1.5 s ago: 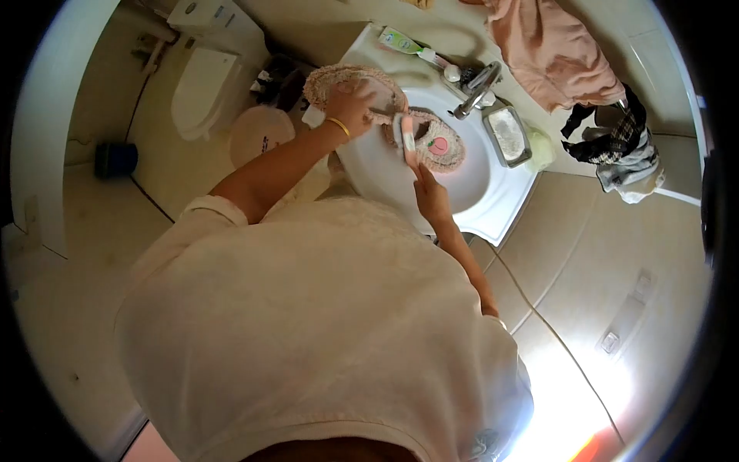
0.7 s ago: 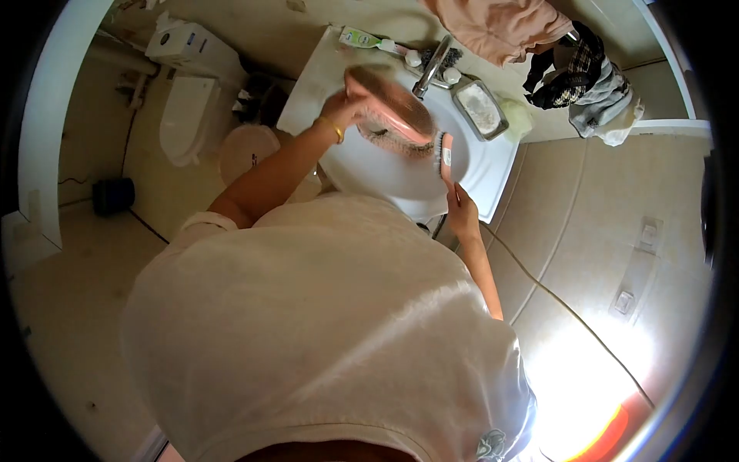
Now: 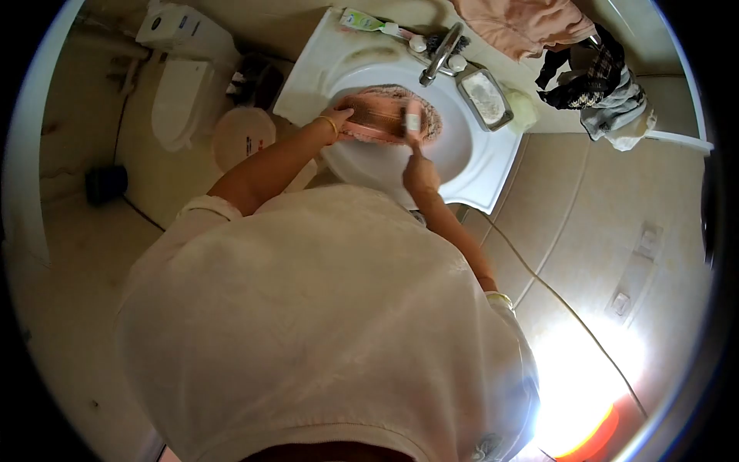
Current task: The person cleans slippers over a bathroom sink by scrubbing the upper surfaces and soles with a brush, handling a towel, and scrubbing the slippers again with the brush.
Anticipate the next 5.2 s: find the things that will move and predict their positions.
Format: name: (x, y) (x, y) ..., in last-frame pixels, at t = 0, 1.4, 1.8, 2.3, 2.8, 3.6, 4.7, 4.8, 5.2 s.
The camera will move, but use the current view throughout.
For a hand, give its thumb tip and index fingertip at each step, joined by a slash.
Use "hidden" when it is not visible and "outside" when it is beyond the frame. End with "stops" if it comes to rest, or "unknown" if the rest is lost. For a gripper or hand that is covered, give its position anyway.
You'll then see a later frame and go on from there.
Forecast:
pink scrub brush: (413, 127) (376, 129) (386, 131) (354, 118) (376, 97) (435, 130) (420, 137) (429, 129) (412, 132)
left hand: (355, 108)/(348, 108) (338, 96)/(354, 101) (338, 98)/(352, 102) (327, 93)/(351, 102) (327, 90)/(354, 101) (356, 110)/(350, 110) (354, 105)/(351, 105) (354, 106)/(350, 106) (336, 92)/(351, 104)
right hand: (411, 159)/(412, 138) (404, 163)/(399, 151) (405, 163)/(402, 147) (379, 153)/(377, 137) (396, 133)/(393, 119) (434, 161)/(436, 152) (428, 171)/(430, 160) (430, 155)/(433, 144) (424, 166)/(423, 153)

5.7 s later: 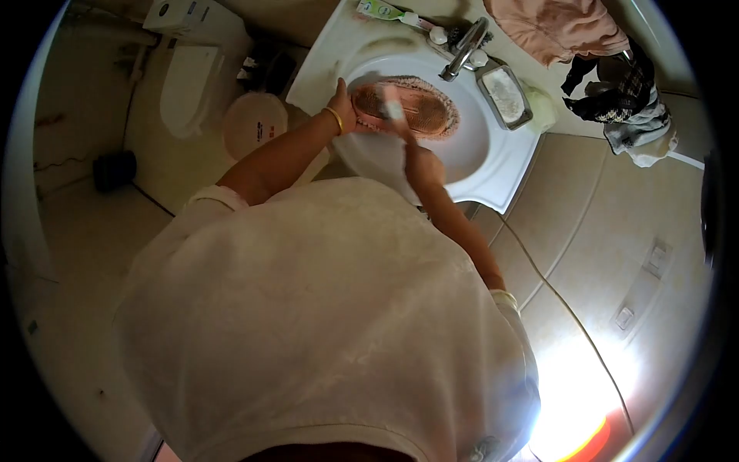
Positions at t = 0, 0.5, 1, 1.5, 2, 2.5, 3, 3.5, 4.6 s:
pink scrub brush: (396, 113) (387, 104) (373, 119) (387, 126) (415, 134) (430, 144) (428, 136) (442, 152) (438, 140)
left hand: (340, 76)/(370, 93) (373, 113)/(371, 101) (372, 115)/(370, 107) (340, 74)/(375, 92) (362, 82)/(371, 83) (361, 86)/(371, 94) (359, 92)/(366, 100) (355, 95)/(367, 100) (381, 123)/(389, 105)
right hand: (409, 152)/(408, 134) (417, 137)/(413, 129) (400, 157)/(398, 140) (414, 163)/(412, 140) (446, 165)/(437, 143) (466, 173)/(450, 151) (460, 165)/(444, 141) (454, 177)/(451, 157) (444, 161)/(446, 146)

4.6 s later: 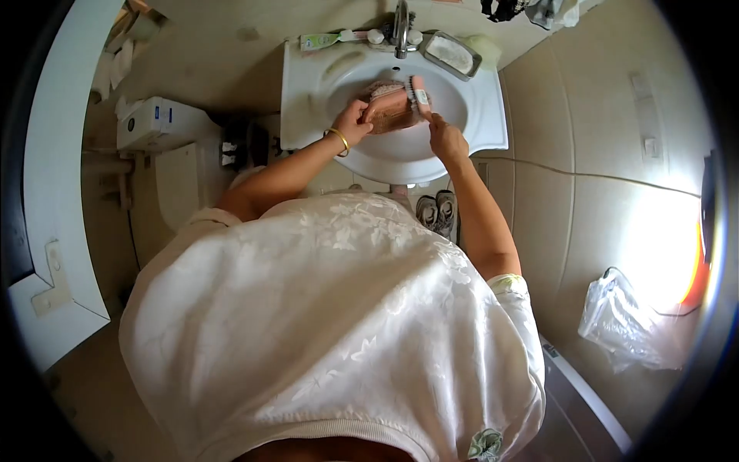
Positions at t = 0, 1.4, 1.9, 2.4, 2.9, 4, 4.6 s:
pink fluffy slipper: (391, 111) (380, 107) (378, 105) (377, 103) (377, 99) (373, 103) (371, 100)
pink scrub brush: (420, 99) (434, 147) stops
pale yellow towel: hidden (502, 354) (431, 382) (404, 366) (414, 346) (461, 369) (502, 410)
left hand: (370, 125)/(367, 108) (343, 117)/(345, 119) (339, 119)/(343, 117) (341, 115)/(344, 112) (340, 117)/(342, 113) (340, 117)/(343, 116) (335, 110)/(338, 112)
right hand: (435, 125)/(430, 113) (509, 375)/(498, 372) (490, 363)/(491, 358) (482, 307)/(486, 302) (476, 242)/(485, 236) (495, 416)/(513, 400) (531, 431)/(540, 421)

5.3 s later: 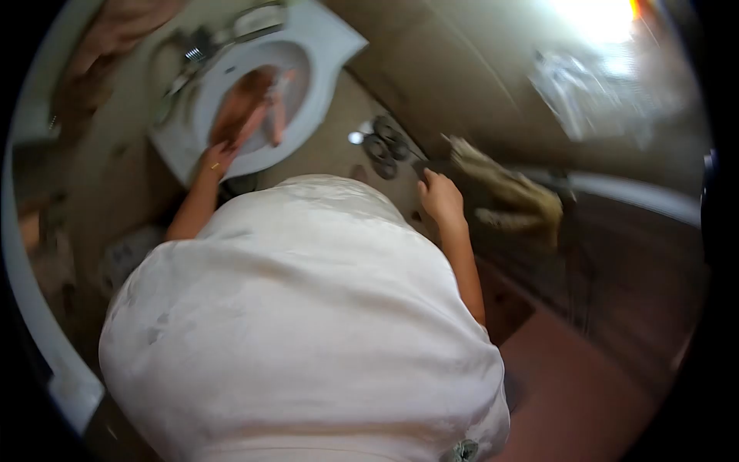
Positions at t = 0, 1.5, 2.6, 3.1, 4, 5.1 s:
pink fluffy slipper: (241, 110) (244, 110) (238, 106) (243, 109) (231, 90) (222, 96)
pink scrub brush: (278, 106) (254, 75) (217, 120) (248, 68) (249, 59) (236, 64)
left hand: (231, 147)/(230, 144) (224, 137)/(225, 142) (223, 136)/(220, 131) (235, 140)/(228, 134) (235, 103)/(218, 90) (244, 88)/(238, 83)
right hand: (422, 183)/(427, 171) (281, 79)/(273, 76) (255, 104)/(245, 103) (276, 65)/(277, 65) (279, 61)/(269, 57) (285, 53)/(274, 49)

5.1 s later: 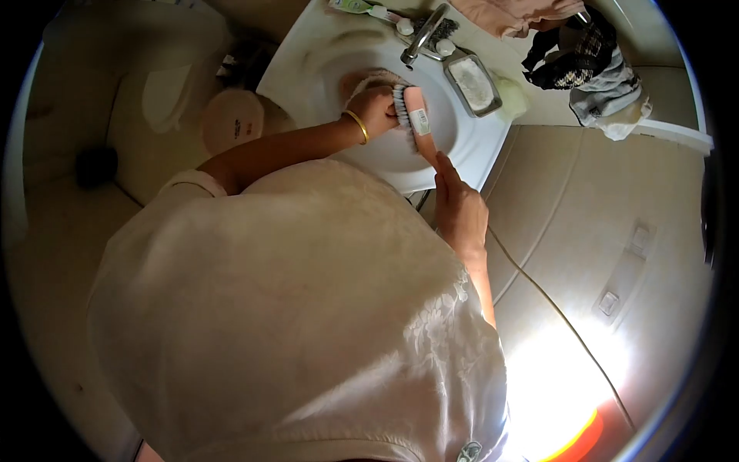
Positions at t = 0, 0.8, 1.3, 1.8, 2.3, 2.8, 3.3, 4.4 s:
pink fluffy slipper: (379, 92) (382, 93) (395, 102) (355, 95) (350, 93) (337, 91) (345, 81) (345, 81)
pink fluffy slipper: (379, 86) (379, 86) (379, 86) (379, 86) (379, 86) (379, 86) (399, 89) (411, 89)
pink scrub brush: (419, 125) (440, 132) (433, 122) (365, 76) (361, 82) (362, 114) (445, 146) (438, 167)
left hand: (395, 117)/(398, 108) (409, 126)/(426, 115) (402, 94)/(400, 83) (348, 37)/(359, 52) (344, 41)/(347, 58) (311, 52)/(318, 64) (372, 95)/(370, 87) (404, 100)/(390, 95)
right hand: (442, 178)/(445, 158) (457, 179)/(459, 165) (442, 159)/(445, 145) (391, 130)/(391, 102) (388, 134)/(383, 108) (386, 157)/(384, 135) (442, 184)/(452, 170) (434, 209)/(443, 195)

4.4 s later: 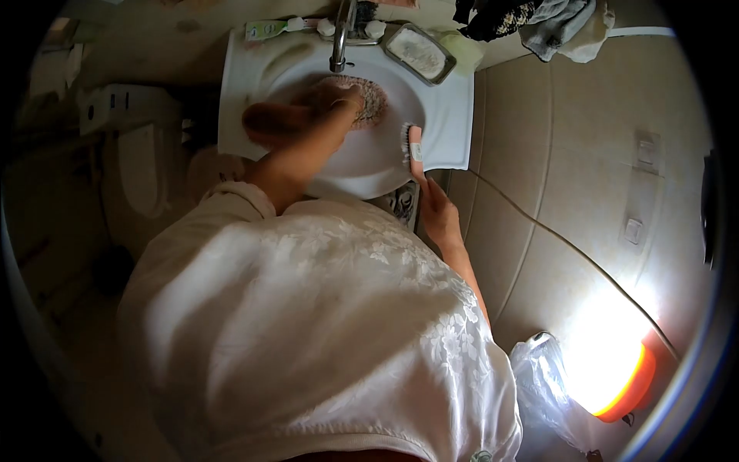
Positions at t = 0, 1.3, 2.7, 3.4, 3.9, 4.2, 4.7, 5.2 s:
pink fluffy slipper: (350, 103) (336, 127) (215, 112) (209, 108) (208, 107) (211, 106) (215, 101) (216, 99)
pink scrub brush: (416, 156) (435, 147) (290, 114) (264, 82) (276, 106) (267, 86) (280, 97) (274, 92)
left hand: (359, 98)/(344, 99) (315, 95)/(322, 93) (257, 105)/(234, 77) (257, 111)/(236, 90) (257, 110)/(238, 90) (258, 115)/(242, 92) (258, 126)/(250, 100) (257, 127)/(246, 100)
right hand: (428, 199)/(432, 181) (444, 199)/(447, 182) (316, 150)/(316, 133) (285, 106)/(280, 99) (299, 128)/(295, 115) (292, 103)/(288, 95) (307, 112)/(300, 103) (296, 120)/(292, 104)

